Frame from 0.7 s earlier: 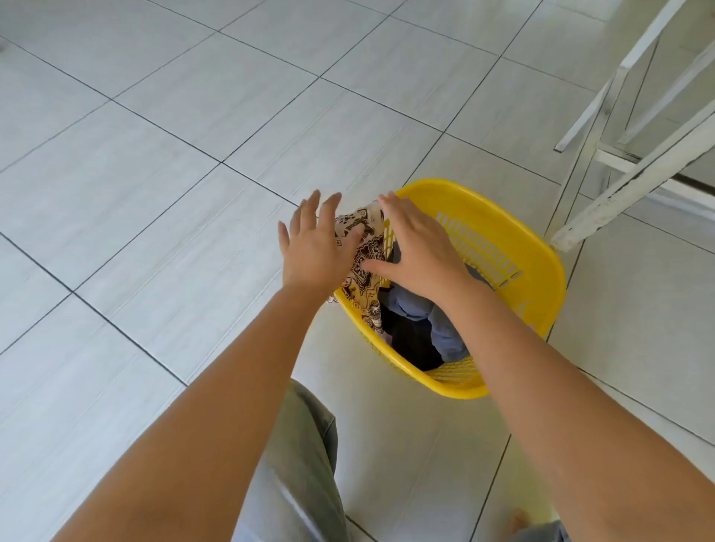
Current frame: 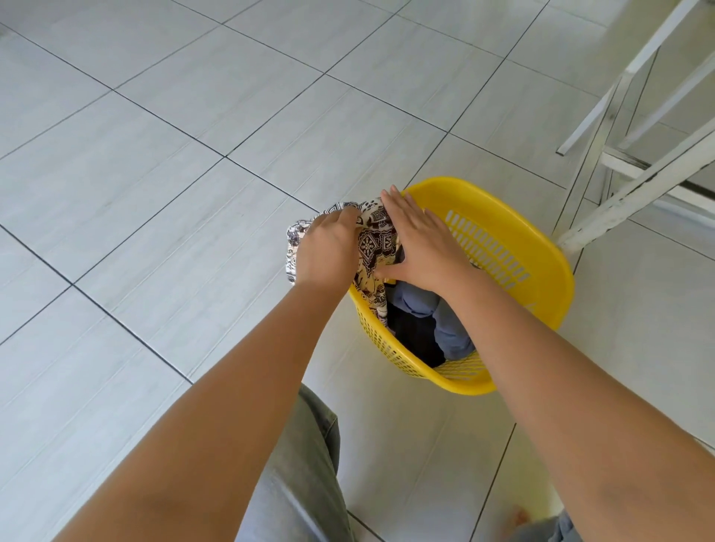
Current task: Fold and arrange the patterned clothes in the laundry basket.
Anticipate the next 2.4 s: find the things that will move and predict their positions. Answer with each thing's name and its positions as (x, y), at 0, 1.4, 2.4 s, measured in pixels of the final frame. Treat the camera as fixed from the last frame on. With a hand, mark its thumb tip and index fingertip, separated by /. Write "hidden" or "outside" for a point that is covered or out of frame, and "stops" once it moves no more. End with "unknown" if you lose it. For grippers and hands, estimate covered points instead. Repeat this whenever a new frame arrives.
black and cream patterned garment: (366, 248) (458, 310) (438, 311)
left hand: (347, 234)/(353, 218) (446, 263)/(452, 227) (414, 307)/(434, 264)
right hand: (373, 271)/(386, 191) (464, 287)/(487, 249) (441, 333)/(460, 291)

